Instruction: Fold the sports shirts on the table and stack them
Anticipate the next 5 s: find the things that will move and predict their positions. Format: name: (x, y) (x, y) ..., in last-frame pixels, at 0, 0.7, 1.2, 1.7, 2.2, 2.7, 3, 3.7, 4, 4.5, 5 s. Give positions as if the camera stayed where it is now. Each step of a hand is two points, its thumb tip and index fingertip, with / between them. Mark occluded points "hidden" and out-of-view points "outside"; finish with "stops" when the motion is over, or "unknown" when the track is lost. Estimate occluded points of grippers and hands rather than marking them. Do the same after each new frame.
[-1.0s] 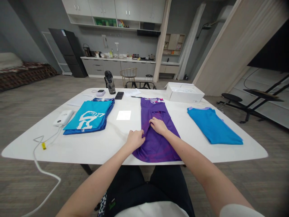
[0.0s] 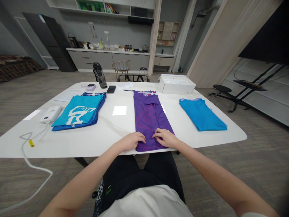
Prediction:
purple sports shirt: (150, 116) (148, 116) (148, 111) (149, 110) (148, 104) (147, 100) (146, 95) (145, 99) (146, 98) stops
left hand: (136, 142)/(147, 145) (130, 143)/(134, 144) (140, 123)/(139, 126) (143, 115)/(142, 117) (141, 98)/(141, 99) (139, 93)/(139, 94) (137, 87)/(138, 87) (144, 94)/(144, 93) (140, 94)/(139, 91) (145, 102)/(145, 99) (140, 110)/(141, 108)
right hand: (157, 137)/(153, 138) (170, 141)/(164, 142) (166, 128)/(163, 127) (159, 122)/(158, 123) (159, 98)/(160, 102) (153, 96)/(155, 98) (154, 88)/(154, 90) (146, 93)/(145, 92) (151, 94)/(154, 92) (148, 101)/(148, 98) (153, 111)/(152, 108)

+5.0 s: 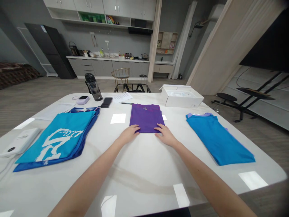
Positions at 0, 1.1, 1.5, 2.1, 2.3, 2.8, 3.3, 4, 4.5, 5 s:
purple sports shirt: (147, 118) (149, 149) (152, 146) (271, 162) (266, 142) (228, 133) (187, 131) stops
left hand: (139, 133)/(141, 129) (133, 126)/(129, 120) (138, 122)/(137, 121) (205, 120)/(207, 118) (211, 114)/(213, 113) (195, 118)/(194, 114) (162, 119)/(164, 117) (111, 108)/(110, 106) (107, 100)/(103, 97) (110, 103)/(104, 101)
right hand: (155, 133)/(154, 128) (157, 127)/(161, 124) (160, 127)/(157, 124) (252, 136)/(243, 129) (258, 115)/(249, 113) (227, 116)/(225, 114) (173, 120)/(171, 120) (113, 106)/(110, 107) (110, 101)/(109, 99) (110, 98)/(108, 101)

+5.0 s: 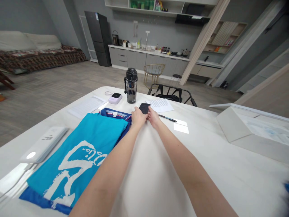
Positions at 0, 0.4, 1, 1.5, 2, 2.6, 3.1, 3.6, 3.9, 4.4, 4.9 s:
black smartphone: (144, 109) (143, 111) (146, 127) (157, 166) (160, 177) (172, 191) (169, 191) (170, 190) (171, 189) (169, 189) (165, 184)
left hand: (147, 115)/(139, 109) (144, 121)/(134, 112) (133, 128)/(136, 125) (150, 177)/(162, 170) (156, 192)/(166, 180) outside/(177, 192) outside/(172, 190) outside/(171, 187) outside/(173, 189) outside/(172, 190) (154, 216)/(168, 185)
right hand: (148, 107)/(144, 109) (143, 114)/(143, 110) (150, 127)/(146, 125) (167, 179)/(163, 167) (180, 192)/(164, 181) (198, 176)/(187, 182) outside/(185, 193) outside/(183, 185) (182, 208)/(182, 182) (193, 212)/(179, 187) outside/(172, 191)

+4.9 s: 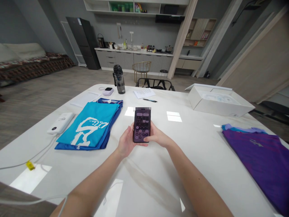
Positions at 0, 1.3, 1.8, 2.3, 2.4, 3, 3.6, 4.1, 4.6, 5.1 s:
black smartphone: (142, 125) (142, 126) (142, 125) (142, 121) (140, 116) (132, 104) (127, 97) stops
left hand: (131, 126)/(140, 120) (131, 126)/(141, 120) (131, 126)/(141, 120) (132, 123)/(131, 117) (124, 122)/(123, 116) (109, 124)/(110, 119) (108, 125)/(109, 121) (108, 124)/(108, 119) stops
right hand: (144, 140)/(141, 120) (147, 137)/(142, 123) (146, 137)/(142, 123) (146, 119)/(141, 118) (144, 110)/(139, 113) unknown

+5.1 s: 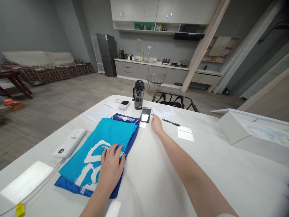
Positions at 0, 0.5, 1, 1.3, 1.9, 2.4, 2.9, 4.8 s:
left hand: (123, 155)/(123, 146) (123, 157)/(124, 146) (123, 157)/(124, 146) (130, 153)/(130, 141) (147, 121)/(140, 114) (147, 122)/(140, 115) (147, 121)/(140, 115) (148, 122)/(142, 118)
right hand: (154, 119)/(152, 115) (152, 113)/(149, 109) (152, 113)/(150, 109) (152, 112)/(150, 106) (152, 108)/(150, 106) (150, 104)/(149, 102) (149, 103)/(149, 101) (150, 105)/(150, 111)

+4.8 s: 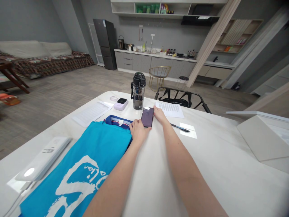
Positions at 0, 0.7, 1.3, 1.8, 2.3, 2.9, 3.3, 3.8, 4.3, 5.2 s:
turquoise shirt with white lettering: (82, 171) (82, 171) (82, 171) (82, 171) (82, 171) (82, 171) (84, 168) (80, 181) outside outside
left hand: (149, 127)/(142, 122) (149, 127)/(142, 121) (149, 127)/(142, 121) (149, 127)/(142, 121) (150, 126)/(141, 117) (95, 164)/(96, 154) (83, 180)/(89, 171) (108, 196)/(115, 188) outside/(167, 191) (225, 202)/(224, 200)
right hand: (153, 105)/(153, 112) (155, 104)/(152, 108) (156, 103)/(153, 108) (156, 104)/(153, 108) (154, 109)/(152, 110) (109, 159)/(111, 150) (99, 173)/(103, 168) (119, 208)/(120, 207) unknown

